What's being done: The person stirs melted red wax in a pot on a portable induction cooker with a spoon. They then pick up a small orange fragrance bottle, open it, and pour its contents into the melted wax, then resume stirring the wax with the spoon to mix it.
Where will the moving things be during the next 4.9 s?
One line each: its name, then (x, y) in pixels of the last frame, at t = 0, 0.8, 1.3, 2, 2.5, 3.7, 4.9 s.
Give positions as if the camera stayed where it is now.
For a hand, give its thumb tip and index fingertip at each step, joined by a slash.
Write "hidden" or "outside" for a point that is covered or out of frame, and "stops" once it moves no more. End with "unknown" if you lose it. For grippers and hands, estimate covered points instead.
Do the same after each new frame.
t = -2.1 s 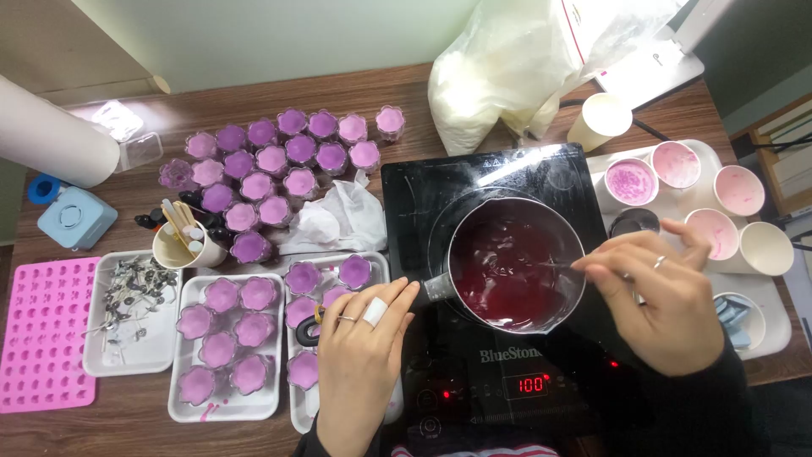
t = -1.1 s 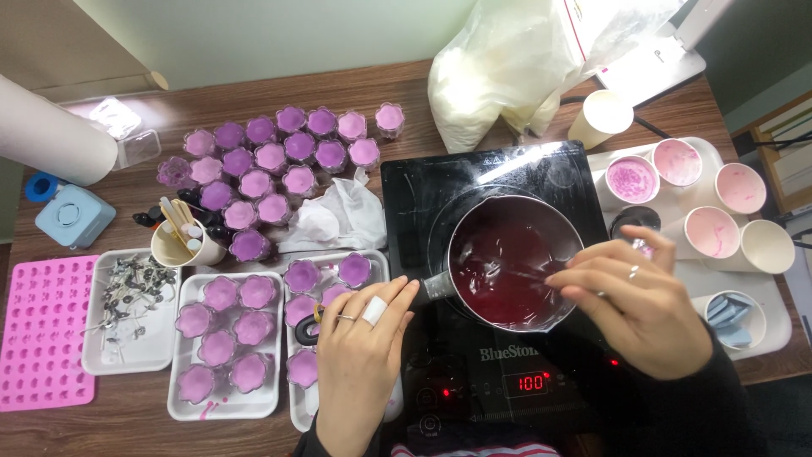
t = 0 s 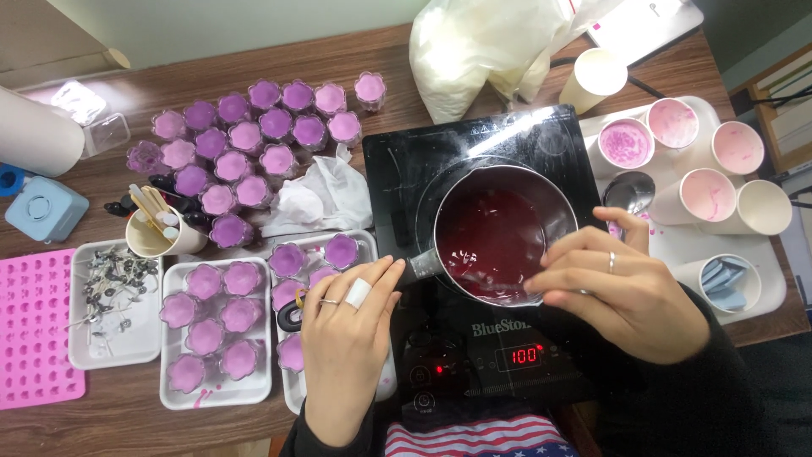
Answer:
long metal spoon: (525, 289) (523, 283) (540, 226) (539, 297) (541, 237) (537, 233) (519, 240)
right hand: (545, 302)/(535, 290) (546, 298)/(535, 286) (555, 245)/(549, 232) (553, 323)/(550, 305) (552, 258)/(551, 245) (554, 250)/(546, 239) (545, 262)/(530, 246)

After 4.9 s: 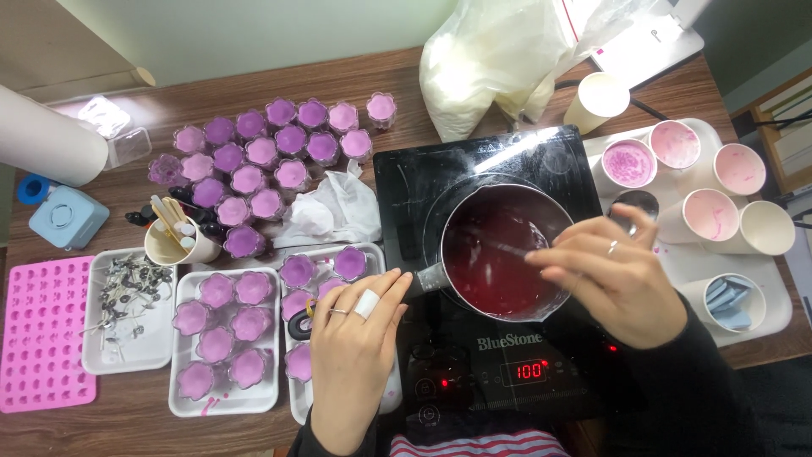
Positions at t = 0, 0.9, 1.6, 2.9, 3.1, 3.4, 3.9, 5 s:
long metal spoon: (523, 254) (535, 241) (545, 253) (516, 249) (497, 279) (546, 305) (508, 266) (568, 285)
right hand: (547, 276)/(534, 260) (549, 261)/(545, 254) (557, 274)/(553, 263) (535, 274)/(527, 255) (520, 315)/(506, 287) (561, 317)/(553, 310) (530, 299)/(516, 278) (576, 292)/(572, 287)

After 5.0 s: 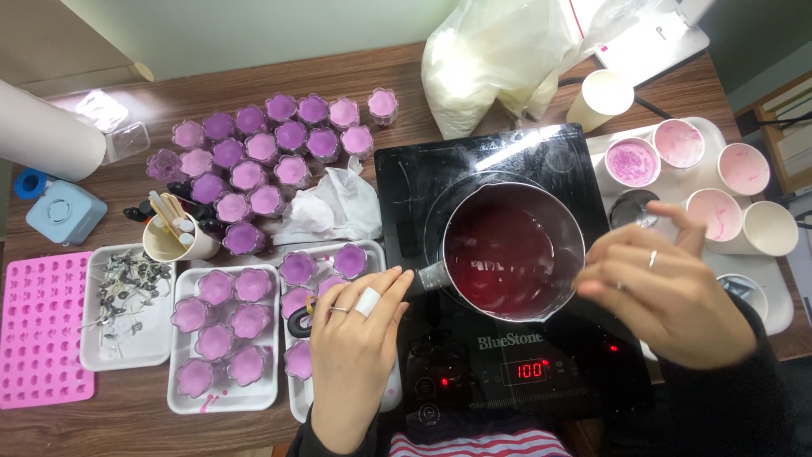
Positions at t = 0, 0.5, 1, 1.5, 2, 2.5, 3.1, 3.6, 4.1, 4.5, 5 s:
long metal spoon: (572, 284) (513, 292) (528, 246) (565, 287) (534, 313) (511, 263) (539, 247) (557, 304) (509, 290) (541, 263) (563, 275)
right hand: (581, 292)/(577, 286) (544, 321)/(526, 301) (541, 279)/(534, 260) (573, 310)/(570, 298) (555, 344)/(543, 326) (534, 305)/(517, 274) (552, 278)/(547, 256) (570, 320)/(566, 307) (536, 325)/(517, 300) (557, 301)/(551, 275) (577, 300)/(571, 285)

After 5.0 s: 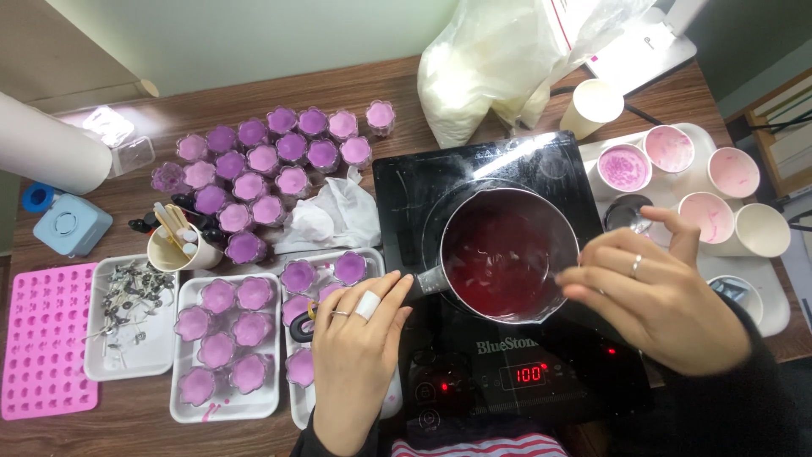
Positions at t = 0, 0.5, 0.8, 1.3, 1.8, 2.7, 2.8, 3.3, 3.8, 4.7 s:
long metal spoon: (556, 275) (579, 272) (572, 290) (567, 295) (571, 292) (571, 281) (570, 277) (562, 292) (632, 315) (667, 280)
left hand: (406, 309)/(404, 278) (420, 315)/(414, 281) (437, 323)/(432, 291) (450, 333)/(446, 300) (449, 337)/(445, 304) (458, 344)/(454, 311) (469, 350)/(466, 315) (574, 408)/(592, 352) (669, 454)/(713, 394) (686, 383)/(708, 335)
right hand: (569, 300)/(563, 285) (641, 266)/(621, 265) (616, 297)/(605, 294) (606, 319)/(600, 319) (600, 319)/(597, 313) (623, 295)/(613, 288) (647, 295)/(625, 288) (622, 346)/(611, 331) (703, 402)/(692, 377) (699, 345)/(699, 320)

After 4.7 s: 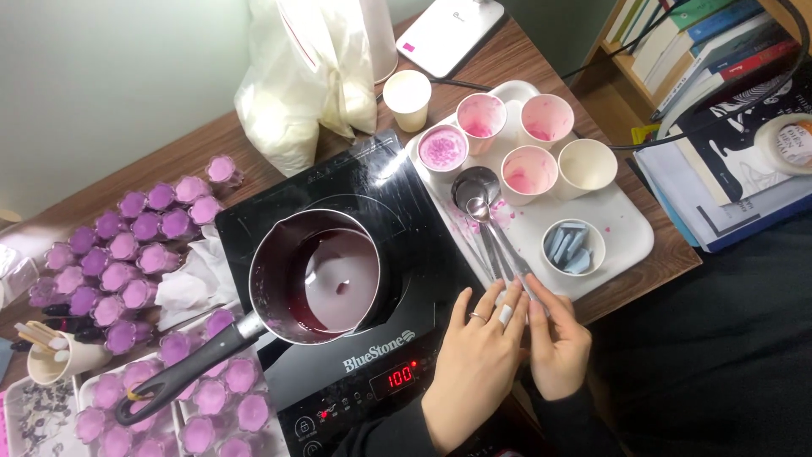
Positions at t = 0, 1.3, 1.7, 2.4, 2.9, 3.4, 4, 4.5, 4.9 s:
long metal spoon: (505, 246) (492, 236) (492, 236) (492, 236) hidden hidden hidden hidden hidden
paper cup of wooden sticks and droppers: (58, 359) (58, 359) (58, 359) (58, 359) (58, 359) (56, 354) (89, 351) (94, 357) (85, 359)
left hand: (519, 347)/(521, 294) (473, 352)/(477, 298) (316, 423)/(302, 394) outside outside (5, 423)/outside (38, 393)/(31, 396) (52, 392)/(38, 394) (38, 395)/(34, 397)
right hand: (533, 304)/(531, 279) (492, 323)/(490, 285) (354, 385)/(342, 363) outside (53, 434)/(59, 398) (34, 386)/(49, 362) (70, 361)/(72, 354) (66, 369)/(70, 363) (88, 345)/(86, 341)

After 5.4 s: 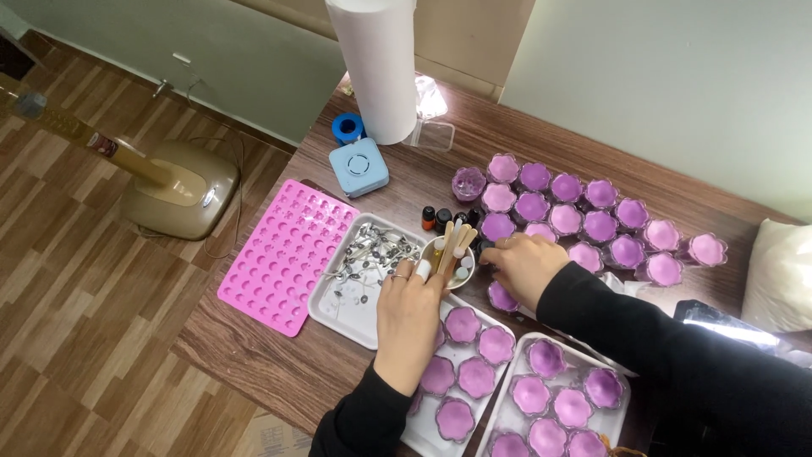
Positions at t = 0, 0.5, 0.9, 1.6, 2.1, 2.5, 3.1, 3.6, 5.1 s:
paper cup of wooden sticks and droppers: (448, 261) (443, 257) (451, 258) (451, 258) (451, 257) (455, 261) (480, 274) (495, 280) (493, 288)
small dark bottle with pink label: (483, 258) (490, 271) (498, 266) (492, 268) (490, 273) (488, 274) hidden hidden hidden
left hand: (439, 288)/(439, 283) (429, 286)/(437, 276) (437, 284)/(448, 267) (441, 283)/(442, 272) (444, 286)/(442, 279) (441, 290)/(448, 270) (465, 305)/(468, 296) (486, 325)/(490, 312) (476, 318)/(467, 304)
right hand: (500, 273)/(489, 261) (495, 276)/(504, 259) (513, 260)/(520, 249) (503, 273)/(498, 257) (504, 259)/(497, 251) (494, 260)/(494, 241) (511, 234)/(489, 231) (482, 225)/(480, 226) (467, 246)/(474, 252)

